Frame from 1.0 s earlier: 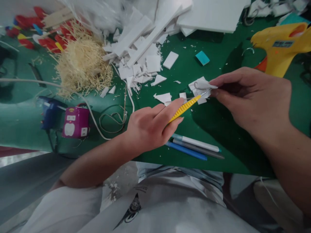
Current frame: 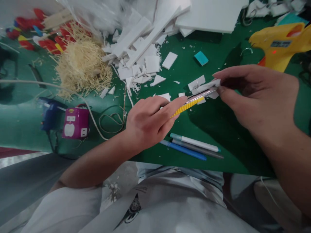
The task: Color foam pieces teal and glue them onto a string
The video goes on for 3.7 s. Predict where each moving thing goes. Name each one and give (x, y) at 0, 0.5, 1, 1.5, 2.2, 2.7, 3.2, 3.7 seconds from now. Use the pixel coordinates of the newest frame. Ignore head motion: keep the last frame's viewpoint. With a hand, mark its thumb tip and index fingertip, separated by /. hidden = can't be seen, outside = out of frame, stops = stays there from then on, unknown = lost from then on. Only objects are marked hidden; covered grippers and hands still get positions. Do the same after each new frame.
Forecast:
yellow utility knife: (189, 104) (188, 104) (186, 105) (182, 105) (183, 107) (180, 97) (159, 129) (154, 133)
white foam piece on a string: (207, 86) (207, 87) (206, 88) (206, 88) (204, 88) (213, 82) (216, 79) (212, 82)
left hand: (171, 111)/(183, 101) (172, 111)/(183, 101) (173, 113)/(182, 100) (175, 110)/(181, 101) (174, 114)/(181, 100) (169, 109)/(175, 94) (143, 133)/(155, 124) (115, 114)/(114, 119)
right hand: (215, 89)/(212, 78) (215, 87)/(211, 78) (213, 88)/(209, 81) (213, 88)/(208, 82) (211, 90)/(210, 80) (217, 86)/(216, 75) (219, 83)/(218, 72) (216, 86)/(214, 75)

